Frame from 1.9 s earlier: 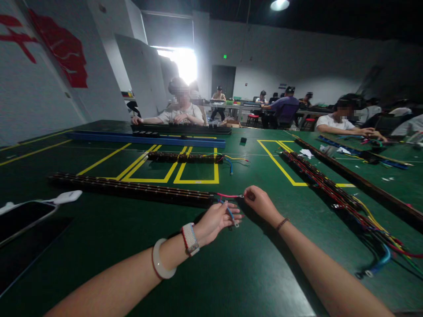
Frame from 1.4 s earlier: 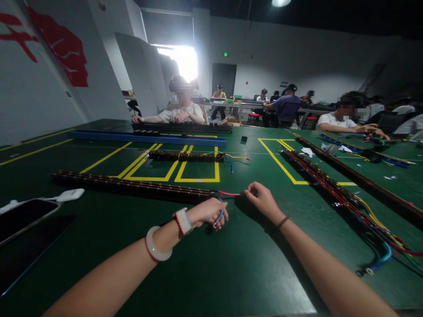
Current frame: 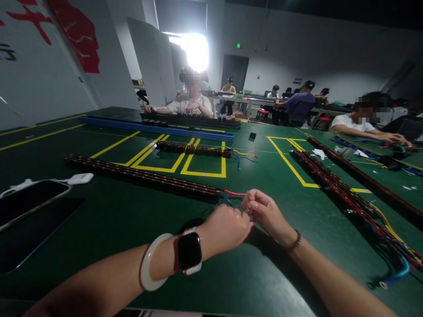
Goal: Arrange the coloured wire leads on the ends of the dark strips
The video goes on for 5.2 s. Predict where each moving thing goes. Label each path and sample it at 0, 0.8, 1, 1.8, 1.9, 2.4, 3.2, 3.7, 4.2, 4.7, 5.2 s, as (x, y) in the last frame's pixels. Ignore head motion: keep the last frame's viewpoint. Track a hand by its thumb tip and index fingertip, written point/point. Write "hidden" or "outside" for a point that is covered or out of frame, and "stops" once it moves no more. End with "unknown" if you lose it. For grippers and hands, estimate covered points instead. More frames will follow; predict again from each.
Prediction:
left hand: (251, 225)/(240, 225) (256, 222)/(243, 224) (257, 222)/(243, 223) (244, 198)/(246, 210) (241, 198)/(247, 206) (238, 197)/(240, 203) (234, 196)/(241, 207) (234, 196)/(240, 206) (235, 194)/(232, 210) (237, 199)/(232, 216) (240, 198)/(241, 207)
right hand: (249, 203)/(251, 203) (254, 191)/(254, 193) (251, 191)/(252, 190) (237, 208)/(241, 199) (237, 210)/(241, 202) (239, 210)/(235, 210) (243, 197)/(251, 204) (240, 191)/(247, 196) (244, 196)/(245, 188) (231, 208)/(237, 186) (239, 199)/(239, 201)

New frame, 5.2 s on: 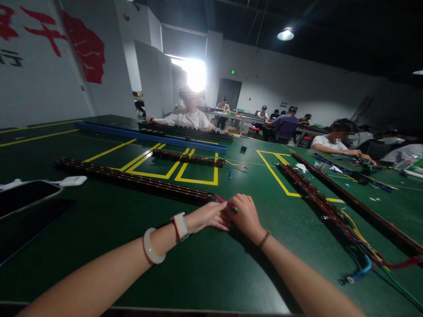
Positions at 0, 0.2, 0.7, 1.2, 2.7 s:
left hand: (229, 203)/(231, 212) (227, 202)/(230, 210) (227, 203)/(229, 210) (224, 202)/(228, 212) (226, 202)/(221, 224)
right hand: (229, 206)/(229, 207) (228, 208)/(228, 212) (224, 218)/(231, 212) (231, 204)/(238, 213) (230, 199)/(228, 196)

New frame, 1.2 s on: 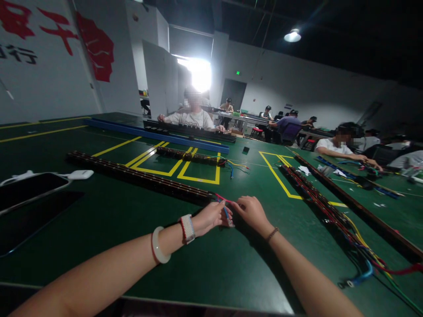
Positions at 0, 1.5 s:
left hand: (225, 201)/(229, 211) (227, 201)/(222, 222)
right hand: (232, 203)/(238, 212) (231, 197)/(229, 195)

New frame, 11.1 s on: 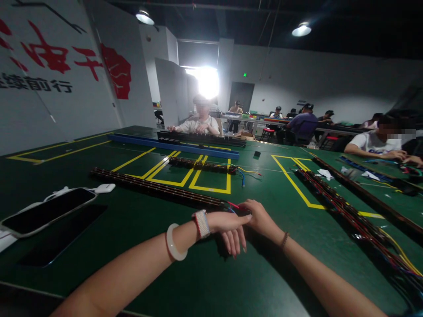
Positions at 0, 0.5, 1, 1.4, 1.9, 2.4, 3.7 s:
left hand: (254, 216)/(246, 250) (238, 211)/(243, 215) (232, 208)/(234, 215) (233, 211)/(235, 217) (233, 209)/(240, 221) (234, 208)/(239, 215) (247, 261)/(236, 262)
right hand: (241, 216)/(238, 210) (239, 214)/(235, 215) (234, 224)/(231, 217) (236, 223)/(241, 221) (243, 208)/(250, 212) (242, 207)/(248, 210) (215, 204)/(222, 199)

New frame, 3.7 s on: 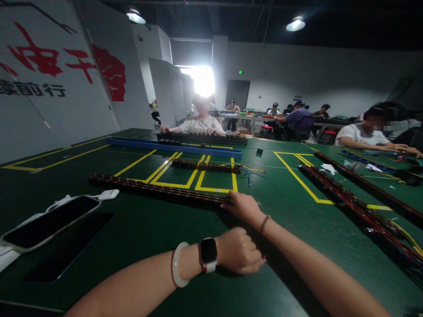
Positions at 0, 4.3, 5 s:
long dark strip with red and blue leads: (162, 191) (213, 174) (213, 174)
dark strip wrapped in red and blue wires: (338, 198) (323, 200) (309, 180)
left hand: (262, 262)/(251, 262) (207, 244)/(212, 244) (231, 253)/(232, 253)
right hand: (224, 205)/(230, 199) (337, 214)/(358, 227) (325, 201)/(337, 194)

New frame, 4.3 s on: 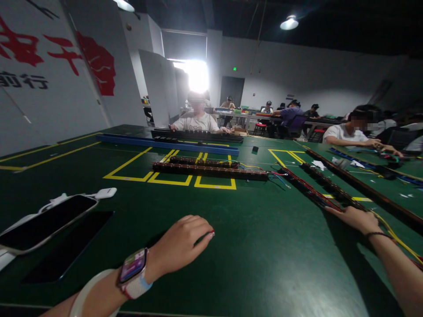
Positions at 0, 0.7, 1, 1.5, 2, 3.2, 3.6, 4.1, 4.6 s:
dark strip wrapped in red and blue wires: (314, 194) (302, 175) (228, 188) (185, 194) (191, 195) (194, 198) (194, 197) (192, 196) (190, 196)
left hand: (212, 237)/(215, 237) (234, 244)/(235, 245) (264, 261)/(252, 262) (257, 264)/(244, 267) (264, 237)/(260, 252) (268, 214)/(276, 219) (267, 214)/(273, 218) (263, 214)/(269, 222) (263, 214)/(268, 224)
right hand: (326, 206)/(343, 217) (316, 195)/(326, 188) (243, 198)/(250, 192) (191, 202)/(202, 194) (252, 195)/(248, 192) (270, 220)/(272, 220) (268, 224)/(265, 215) (270, 209)/(263, 209) (266, 205)/(259, 203)

